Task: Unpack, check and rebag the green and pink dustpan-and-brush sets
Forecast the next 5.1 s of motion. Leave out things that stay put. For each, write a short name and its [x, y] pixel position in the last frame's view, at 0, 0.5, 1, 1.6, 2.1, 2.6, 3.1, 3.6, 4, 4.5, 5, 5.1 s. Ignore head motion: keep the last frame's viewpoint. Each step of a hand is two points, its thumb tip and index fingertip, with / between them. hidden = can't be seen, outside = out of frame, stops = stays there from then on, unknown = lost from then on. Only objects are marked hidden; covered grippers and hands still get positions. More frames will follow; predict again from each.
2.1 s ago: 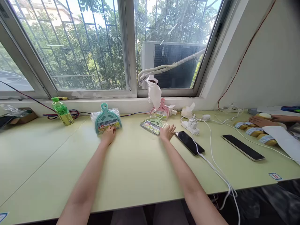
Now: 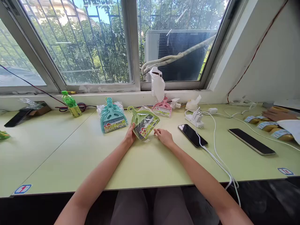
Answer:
green plastic dustpan: [143, 123] [146, 125] [138, 121] [146, 124] [145, 126] [146, 130] [148, 135] [149, 130] [150, 126] [152, 133] [154, 138] [153, 139]
green hand brush with grey bristles: [142, 122] [145, 124] [139, 121] [146, 124] [145, 125] [148, 130] [150, 134] [151, 130] [152, 126] [155, 134] [157, 138] [157, 139]
yellow-green printed label card: [149, 128] [152, 129] [164, 126] [178, 122] stops
clear plastic bag: [144, 124] [146, 125] [139, 121] [147, 125] [145, 127] [145, 127] [135, 143] [128, 136] [120, 130] stops
left hand: [135, 122]/[137, 122] [136, 123]/[137, 122] [133, 122]/[134, 122] [138, 124]/[141, 124] [130, 121]/[135, 122] [127, 118]/[127, 117] [133, 122]/[133, 125] unknown

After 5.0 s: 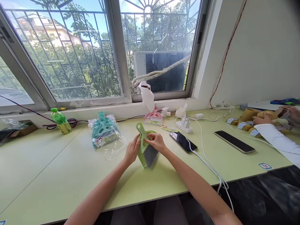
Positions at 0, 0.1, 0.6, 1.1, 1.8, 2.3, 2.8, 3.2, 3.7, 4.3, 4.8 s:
green plastic dustpan: [145, 148] [145, 149] [141, 150] [144, 152] [138, 151] [138, 151] [138, 151] [138, 151] [138, 151] [140, 149] [152, 152]
green hand brush with grey bristles: [149, 148] [148, 149] [144, 148] [170, 145] [159, 145] [160, 144] [160, 144] [160, 144] [159, 145] [162, 140] [154, 151]
left hand: [139, 139]/[141, 135] [139, 139]/[140, 135] [137, 141]/[139, 135] [135, 141]/[137, 145] [129, 141]/[129, 145] [113, 133]/[116, 139] [111, 134]/[116, 140] [113, 134]/[117, 140] [127, 139]/[125, 146] [130, 144]/[126, 150] [141, 146]/[140, 147]
right hand: [144, 139]/[147, 139] [145, 139]/[147, 139] [143, 141]/[148, 144] [163, 137]/[167, 139] [160, 135]/[161, 135] [169, 127]/[168, 127] [175, 125]/[173, 125] [169, 126]/[167, 127] [155, 139]/[158, 139] [158, 132]/[159, 133] [147, 145]/[149, 144]

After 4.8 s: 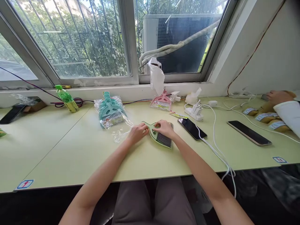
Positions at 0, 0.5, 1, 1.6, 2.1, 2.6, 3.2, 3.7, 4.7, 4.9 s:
green plastic dustpan: [159, 136] [159, 136] [159, 135] [154, 124] [148, 122] [148, 121] [147, 121] [147, 122] [150, 122] [150, 121]
green hand brush with grey bristles: [161, 135] [160, 136] [161, 135] [155, 125] [148, 122] [149, 121] [148, 121] [147, 122] [150, 120] [150, 120]
yellow-green printed label card: [178, 116] [178, 116] [178, 116] [178, 116] [177, 115] [171, 120] [169, 121] [168, 125] [157, 126] [156, 126]
left hand: [149, 130]/[147, 131] [143, 130]/[149, 129] [143, 130]/[149, 128] [153, 132]/[153, 124] [144, 123]/[143, 120] [143, 122]/[142, 120] [142, 122]/[141, 121] [142, 122]/[141, 121] [149, 128]/[146, 121] [147, 128]/[144, 121]
right hand: [154, 129]/[156, 128] [152, 132]/[154, 130] [153, 131]/[154, 130] [160, 117]/[159, 117] [175, 121]/[173, 122] [169, 121]/[173, 122] [171, 121]/[173, 120] [171, 116]/[172, 117] [161, 116]/[160, 117] [162, 117]/[162, 115]

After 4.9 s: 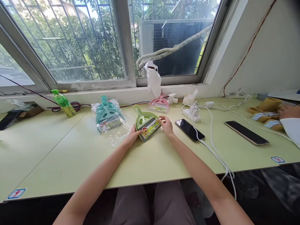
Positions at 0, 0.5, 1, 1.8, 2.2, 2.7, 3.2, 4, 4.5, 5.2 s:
green plastic dustpan: [147, 124] [145, 121] [144, 121] [144, 125] [142, 127] [146, 125] [145, 124] [146, 123] [146, 122] [145, 119]
green hand brush with grey bristles: [147, 122] [144, 120] [143, 120] [143, 124] [142, 126] [146, 124] [144, 123] [146, 122] [145, 120] [144, 117]
yellow-green printed label card: [151, 129] [150, 124] [149, 124] [148, 125] [147, 127] [151, 124] [149, 123] stops
clear plastic bag: [119, 133] [119, 133] [119, 133] [110, 133] [111, 132] [116, 115] [124, 114] [128, 115] [130, 114] [136, 111]
left hand: [144, 130]/[142, 123] [142, 128]/[140, 123] [139, 125]/[140, 124] [127, 126]/[122, 128] [122, 128]/[121, 127] [122, 122]/[124, 121] [128, 122]/[130, 121] [131, 122]/[133, 123] [133, 123]/[131, 117] [135, 120]/[132, 114]
right hand: [159, 119]/[159, 118] [153, 122]/[153, 120] [151, 125]/[151, 124] [152, 126]/[150, 124] [151, 127]/[149, 126] [154, 124]/[153, 122] [152, 124]/[152, 122] [154, 122]/[153, 121] stops

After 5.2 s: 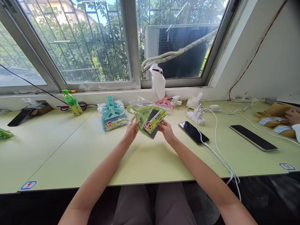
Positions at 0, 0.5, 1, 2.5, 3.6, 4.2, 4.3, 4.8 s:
yellow-green printed label card: [155, 121] [156, 121] [155, 123] [157, 120] [154, 124] [152, 123] [150, 123] [149, 126]
clear plastic bag: [142, 111] [143, 113] [144, 114] [150, 114] [150, 119] [149, 121] [148, 121] [148, 125]
left hand: [140, 120]/[137, 115] [148, 127]/[149, 122] [150, 129]/[149, 124] [152, 127]/[152, 124] [149, 125]/[145, 122] [145, 125]/[144, 123] [142, 124]/[143, 123] [140, 127]/[142, 126]
right hand: [158, 122]/[157, 120] [158, 122]/[157, 120] [156, 123]/[157, 121] [159, 122]/[161, 119] [156, 124]/[158, 122] [165, 117]/[163, 119] [170, 116]/[167, 116] [161, 122]/[159, 117]

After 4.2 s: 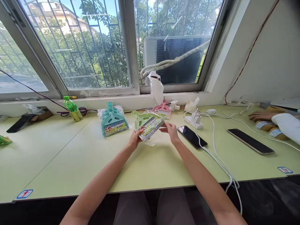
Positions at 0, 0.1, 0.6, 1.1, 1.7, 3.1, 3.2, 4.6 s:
green plastic dustpan: [148, 124] [147, 125] [147, 129] [145, 131] [144, 131] [146, 125] [143, 125] [112, 121]
green hand brush with grey bristles: [147, 123] [146, 123] [147, 127] [145, 129] [144, 130] [146, 124] [143, 124] [111, 120]
yellow-green printed label card: [151, 128] [150, 128] [148, 131] [146, 133] [145, 133] [147, 131] [144, 131] [112, 125]
clear plastic bag: [148, 126] [147, 127] [147, 130] [145, 131] [144, 132] [146, 125] [143, 126] [112, 121]
left hand: [144, 130]/[144, 128] [142, 129]/[142, 128] [139, 132]/[142, 131] [137, 132]/[141, 131] [139, 132]/[142, 132] [138, 133]/[136, 133] [135, 134]/[133, 134] [119, 128]/[119, 123]
right hand: [163, 122]/[162, 124] [168, 121]/[166, 121] [160, 127]/[158, 122] [155, 136]/[155, 122] [155, 132]/[153, 131] [155, 130]/[154, 129] [152, 131]/[152, 130] unknown

